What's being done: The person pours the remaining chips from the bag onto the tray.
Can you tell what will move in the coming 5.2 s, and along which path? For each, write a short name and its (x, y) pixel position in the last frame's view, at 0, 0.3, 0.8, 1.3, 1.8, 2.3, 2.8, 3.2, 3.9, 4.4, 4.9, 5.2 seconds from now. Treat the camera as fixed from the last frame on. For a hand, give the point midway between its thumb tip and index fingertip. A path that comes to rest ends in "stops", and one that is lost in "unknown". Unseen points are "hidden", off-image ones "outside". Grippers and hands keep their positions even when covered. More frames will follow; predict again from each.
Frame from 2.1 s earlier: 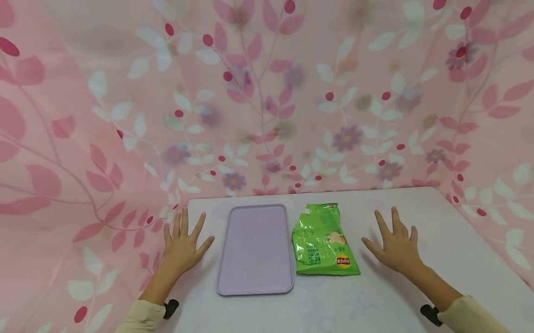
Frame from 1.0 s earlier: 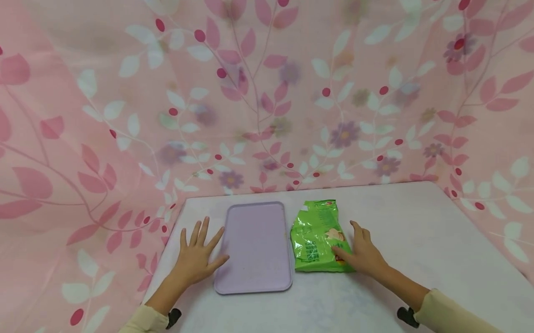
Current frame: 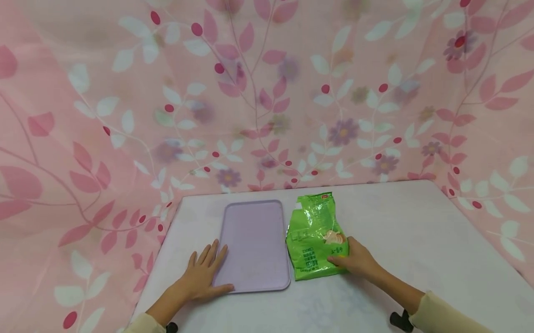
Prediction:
green chip bag: (315, 237) (314, 240) (312, 208) (284, 226) (282, 205) (285, 201) (276, 220) (268, 218) (271, 216) (276, 202) (276, 210) (275, 212)
right hand: (334, 255) (331, 254) (329, 229) (302, 237) (299, 227) (298, 226) (292, 237) (284, 234) (285, 234) (288, 228) (290, 230) (289, 234)

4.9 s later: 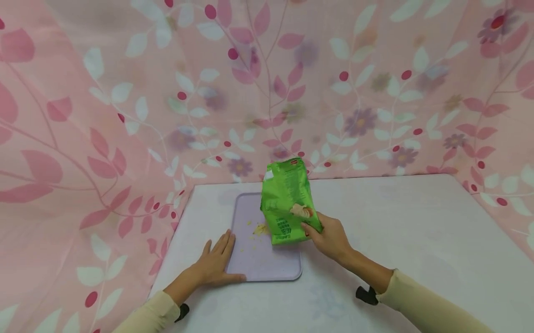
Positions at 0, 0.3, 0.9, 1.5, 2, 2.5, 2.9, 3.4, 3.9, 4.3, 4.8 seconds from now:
green chip bag: (289, 203) (288, 205) (289, 213) (285, 206) (291, 199) (287, 211) (294, 192) (288, 212) (288, 212) (293, 198) (288, 213)

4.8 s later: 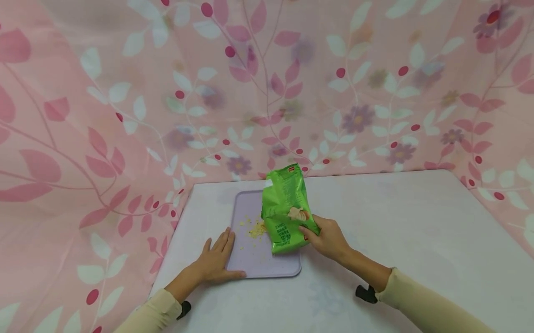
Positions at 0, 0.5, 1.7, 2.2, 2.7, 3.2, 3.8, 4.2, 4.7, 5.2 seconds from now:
green chip bag: (287, 210) (286, 210) (289, 206) (285, 207) (297, 191) (289, 213) (289, 207) (297, 189) (290, 207) (291, 209)

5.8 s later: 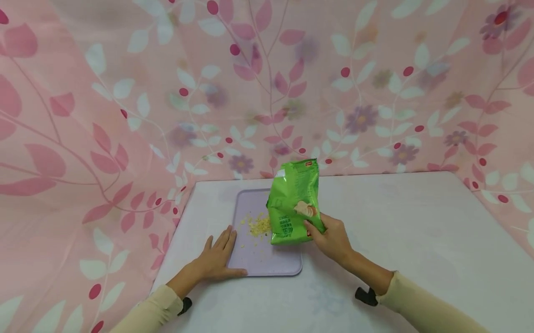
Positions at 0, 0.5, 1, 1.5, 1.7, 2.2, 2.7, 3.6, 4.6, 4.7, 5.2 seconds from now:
green chip bag: (295, 203) (293, 208) (301, 192) (289, 212) (296, 199) (294, 207) (289, 198) (287, 209) (287, 208) (288, 208) (294, 194)

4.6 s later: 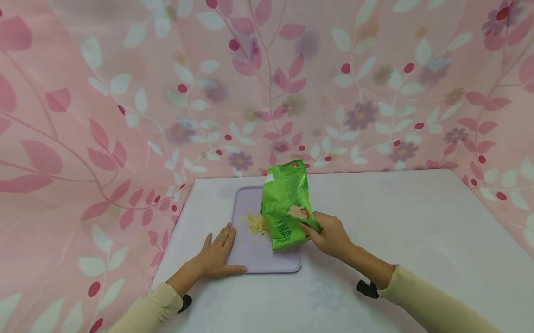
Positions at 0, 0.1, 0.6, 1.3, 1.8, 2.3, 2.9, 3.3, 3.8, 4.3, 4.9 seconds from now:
green chip bag: (287, 205) (288, 206) (294, 191) (290, 209) (290, 206) (292, 209) (289, 205) (298, 186) (290, 206) (292, 190) (290, 208)
right hand: (305, 230) (305, 230) (305, 217) (304, 230) (302, 223) (303, 224) (304, 230) (307, 215) (303, 229) (303, 218) (303, 224)

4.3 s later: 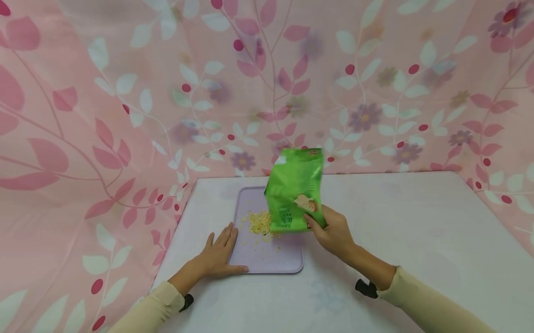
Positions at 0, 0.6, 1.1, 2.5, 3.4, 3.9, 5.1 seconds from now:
green chip bag: (295, 191) (293, 209) (288, 205) (295, 189) (298, 190) (294, 203) (302, 186)

